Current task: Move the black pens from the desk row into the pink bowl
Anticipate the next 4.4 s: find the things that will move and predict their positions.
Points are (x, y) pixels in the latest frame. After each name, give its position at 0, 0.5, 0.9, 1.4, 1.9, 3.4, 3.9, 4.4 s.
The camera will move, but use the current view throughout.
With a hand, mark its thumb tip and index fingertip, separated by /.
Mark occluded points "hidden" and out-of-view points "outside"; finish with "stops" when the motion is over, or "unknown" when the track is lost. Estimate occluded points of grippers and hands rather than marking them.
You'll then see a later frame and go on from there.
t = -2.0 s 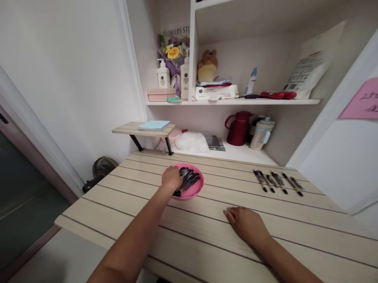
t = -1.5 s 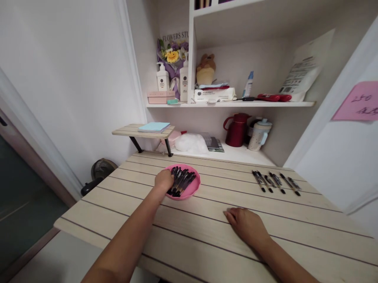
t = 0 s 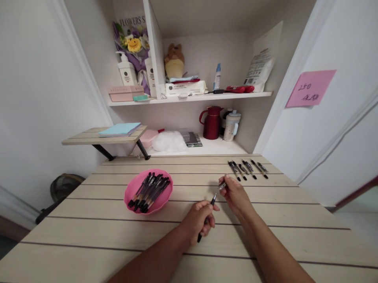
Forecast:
clear and black pen cap: (222, 186) (218, 184) (214, 184) (223, 171) (226, 165) stops
right hand: (225, 176)/(221, 182) (223, 179)/(222, 180) (215, 184)/(217, 182) (226, 170)/(224, 168) (219, 159)/(220, 158) (224, 165)/(227, 168) unknown

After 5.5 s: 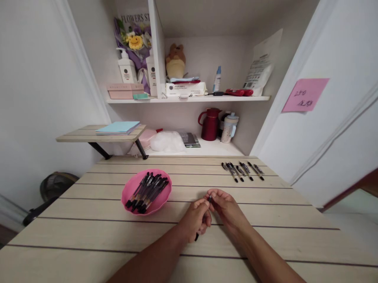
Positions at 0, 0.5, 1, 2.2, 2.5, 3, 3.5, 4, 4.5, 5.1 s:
black gel pen: (203, 219) (204, 220) (204, 218) (203, 216) (203, 203) (218, 178) (224, 172) stops
small silver pen tip cone: (210, 197) (214, 187) (234, 175) hidden hidden hidden hidden hidden hidden hidden
left hand: (209, 202)/(212, 209) (210, 202)/(213, 210) (209, 202)/(212, 210) (208, 201)/(212, 209) (201, 194)/(205, 194) (202, 195)/(206, 192) (204, 197)/(207, 195) (205, 197)/(207, 196) (187, 185)/(187, 183) (147, 190)/(147, 190)
right hand: (213, 193)/(210, 195) (220, 188)/(217, 187) (235, 177)/(234, 180) (226, 181)/(231, 189) (208, 225)/(215, 232) (226, 187)/(228, 194) (229, 180)/(232, 183) (229, 180)/(232, 182) (205, 203)/(205, 207) (199, 208)/(200, 211)

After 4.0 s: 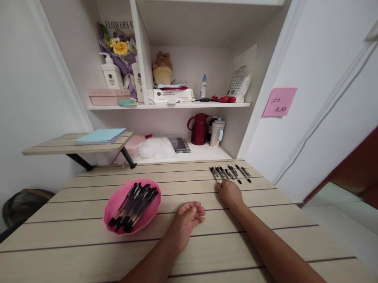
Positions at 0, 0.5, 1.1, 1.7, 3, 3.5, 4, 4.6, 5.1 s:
black gel pen: hidden hidden hidden hidden (195, 240) (193, 233) (193, 230) (194, 224) (194, 226)
clear and black pen cap: hidden hidden hidden hidden (211, 203) (208, 184) (208, 177) (208, 171) (207, 169)
small silver pen tip cone: hidden hidden hidden hidden (204, 212) (200, 206) stops
left hand: (195, 208)/(198, 205) (176, 195)/(177, 193) (134, 204)/(134, 204) (127, 204)/(125, 204) (202, 227)/(205, 220) (198, 222)/(201, 213) stops
right hand: (219, 185)/(222, 188) (196, 213)/(197, 218) (190, 219)/(192, 222) (190, 222)/(193, 226) (207, 190)/(206, 196) (206, 186)/(208, 185) unknown

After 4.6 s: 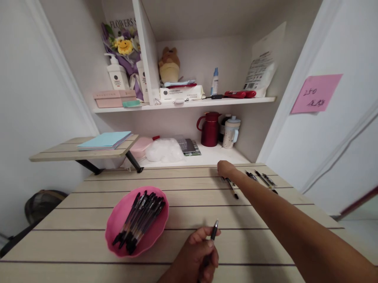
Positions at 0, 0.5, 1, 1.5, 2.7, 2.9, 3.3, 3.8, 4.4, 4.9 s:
black gel pen: (209, 248) (209, 251) (206, 259) (205, 273) (205, 273) (204, 273) (205, 270) stops
small silver pen tip cone: (217, 223) (217, 224) (214, 222) hidden (211, 230) (217, 215) (223, 198) (230, 183) (226, 183) (226, 183)
left hand: (214, 243)/(220, 234) (214, 244)/(220, 234) (210, 236)/(216, 235) (209, 233)/(215, 239) (209, 233)/(212, 240) (209, 233)/(212, 243) (210, 235)/(213, 243) (210, 235)/(214, 243) stops
right hand: (216, 173)/(218, 170) (220, 171)/(218, 169) (210, 189)/(212, 195) (209, 224)/(206, 233) (214, 228)/(209, 228) (211, 227)/(211, 232) (225, 200)/(223, 198) (230, 186)/(230, 187) (228, 186)/(228, 183) (227, 185)/(227, 184)

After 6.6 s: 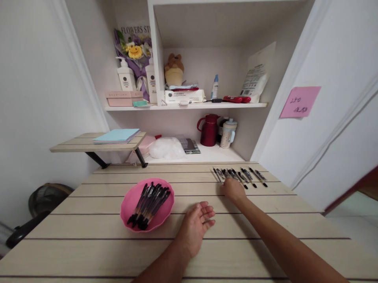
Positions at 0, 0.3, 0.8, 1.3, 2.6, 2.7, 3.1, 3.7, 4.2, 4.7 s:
black gel pen: hidden hidden hidden hidden (140, 189) (163, 192) (214, 227) stops
left hand: (198, 205)/(205, 204) (200, 206)/(207, 206) (202, 207)/(208, 206) (205, 210)/(209, 211) (147, 191)/(148, 192) (167, 196)/(166, 195) (219, 219)/(218, 223) (216, 216)/(216, 225) (220, 219)/(219, 211) (219, 218)/(220, 216)
right hand: (226, 187)/(225, 187) (224, 185)/(224, 185) (223, 185)/(224, 185) (214, 201)/(215, 205) (201, 210)/(205, 219) (205, 205)/(206, 216) (218, 198)/(210, 206) (219, 197)/(212, 203) (214, 200)/(209, 206) (215, 199)/(209, 210)

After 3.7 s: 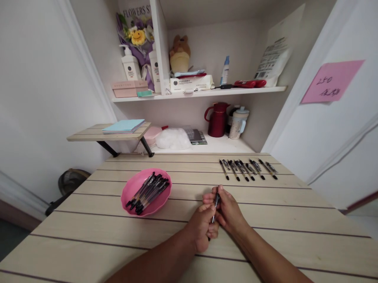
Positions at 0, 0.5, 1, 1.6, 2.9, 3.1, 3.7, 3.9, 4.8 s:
left hand: (217, 203)/(217, 211) (220, 206)/(221, 199) (219, 205)/(222, 204) (219, 205)/(223, 208) (221, 205)/(221, 206) (221, 207)/(222, 204) (225, 211)/(226, 211) (224, 211)/(223, 219) (225, 213)/(225, 216)
right hand: (220, 186)/(213, 191) (215, 188)/(210, 194) (216, 187)/(210, 197) (226, 186)/(219, 196) (219, 186)/(218, 197) (219, 187)/(217, 195) (220, 186)/(219, 200) (225, 185)/(222, 197) (223, 190)/(219, 202)

